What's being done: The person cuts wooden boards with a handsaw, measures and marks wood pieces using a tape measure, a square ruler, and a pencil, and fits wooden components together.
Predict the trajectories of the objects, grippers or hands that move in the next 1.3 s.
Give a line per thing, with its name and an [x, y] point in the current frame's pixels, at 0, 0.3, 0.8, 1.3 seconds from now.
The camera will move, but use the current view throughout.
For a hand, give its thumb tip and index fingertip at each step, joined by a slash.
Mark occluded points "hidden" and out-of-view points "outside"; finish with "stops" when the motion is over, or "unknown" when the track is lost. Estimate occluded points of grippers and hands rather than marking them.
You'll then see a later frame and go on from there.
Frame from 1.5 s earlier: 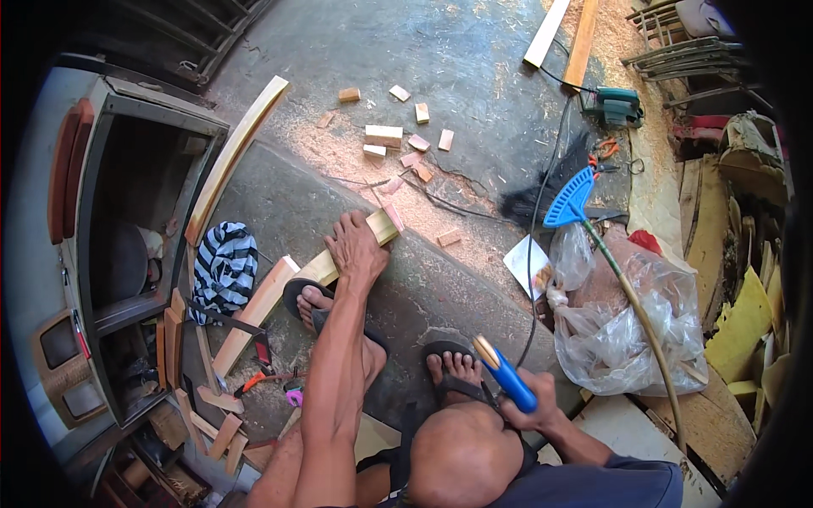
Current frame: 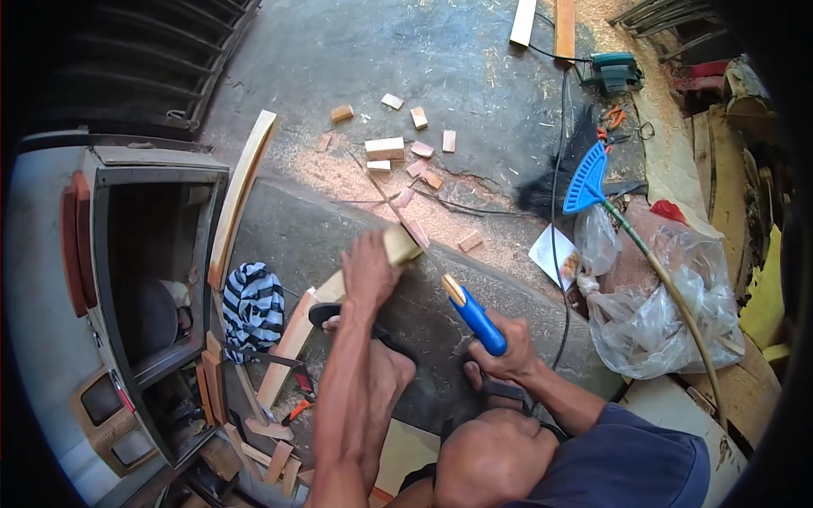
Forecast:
handsaw with blue handle: [434, 263] [424, 256] [404, 236] [447, 289]
short pale wooden block: [366, 265] [257, 264] [262, 269] [262, 269]
left hand: [401, 260]/[373, 235] [292, 242]/[258, 225] [389, 226]/[385, 225] [391, 230]/[389, 227]
right hand: [472, 342]/[476, 330] [466, 335]/[471, 322] [456, 325]/[450, 263] [499, 375]/[495, 308]

